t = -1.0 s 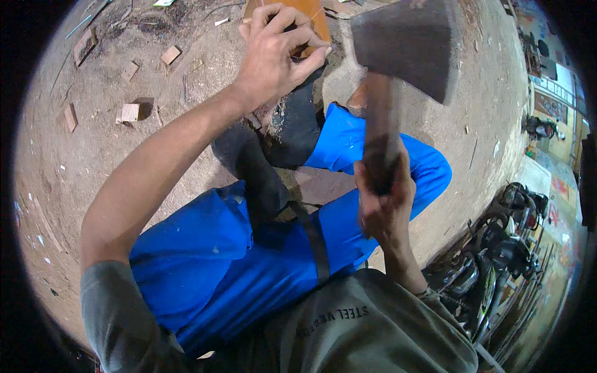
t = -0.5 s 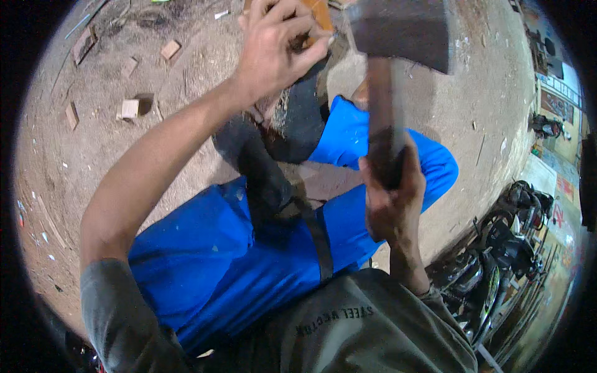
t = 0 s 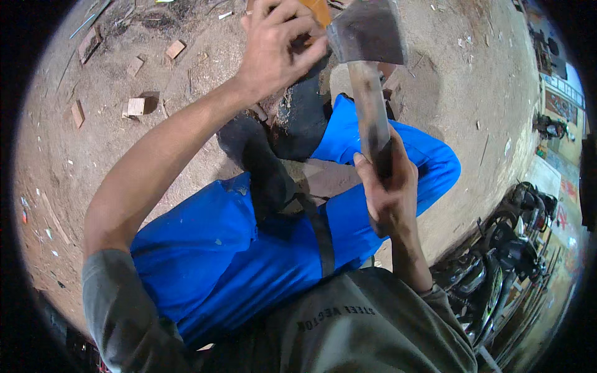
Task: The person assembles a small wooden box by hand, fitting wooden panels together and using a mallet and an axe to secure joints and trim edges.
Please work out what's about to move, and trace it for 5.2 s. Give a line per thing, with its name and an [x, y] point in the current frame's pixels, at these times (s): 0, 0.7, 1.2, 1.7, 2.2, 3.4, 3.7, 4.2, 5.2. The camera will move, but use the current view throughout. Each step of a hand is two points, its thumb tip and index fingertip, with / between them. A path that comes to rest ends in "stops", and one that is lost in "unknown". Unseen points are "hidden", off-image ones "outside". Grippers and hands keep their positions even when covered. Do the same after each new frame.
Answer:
axe with wooden handle: [366, 75] [388, 92] [387, 98] [423, 104] [412, 126] [372, 128] [413, 140] [386, 120] [348, 102]
small orange-brown wooden box: [304, 7] outside [290, 4] [291, 8] [292, 9] [289, 11] [289, 14] [286, 7] [279, 9]
left hand: [324, 41]/[321, 31] [312, 47]/[316, 16] [297, 25]/[294, 34] [300, 22]/[303, 31] [302, 21]/[303, 33] [296, 21]/[300, 31] [293, 21]/[300, 31] [292, 21]/[297, 31] [278, 25]/[283, 32]
right hand: [362, 157]/[379, 119] [357, 161]/[372, 136] [356, 156]/[364, 139] [368, 143]/[374, 130] [350, 149]/[354, 141] [328, 154]/[333, 146] [342, 149]/[348, 137] [346, 160]/[351, 155] [331, 149]/[337, 138]

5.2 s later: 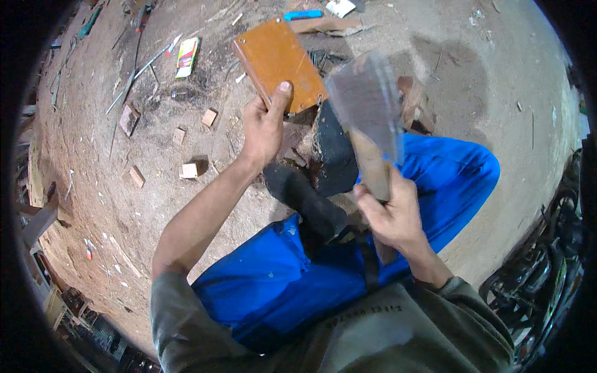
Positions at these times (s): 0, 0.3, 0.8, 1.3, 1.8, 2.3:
axe with wooden handle: [367, 140] [345, 146] [370, 142] [442, 135] [446, 129] [494, 97]
small orange-brown wooden box: [279, 67] [278, 65] [276, 65] [245, 78] [233, 71] [272, 94]
left hand: [282, 85]/[293, 85] [285, 82]/[296, 86] [274, 83]/[283, 82] [221, 34]/[236, 31] [230, 52]/[228, 47] [233, 37]/[248, 40]
right hand: [358, 190]/[364, 177] [348, 190]/[355, 175] [359, 184]/[368, 166] [432, 137]/[426, 142] [449, 126]/[433, 126] [500, 101]/[490, 83]

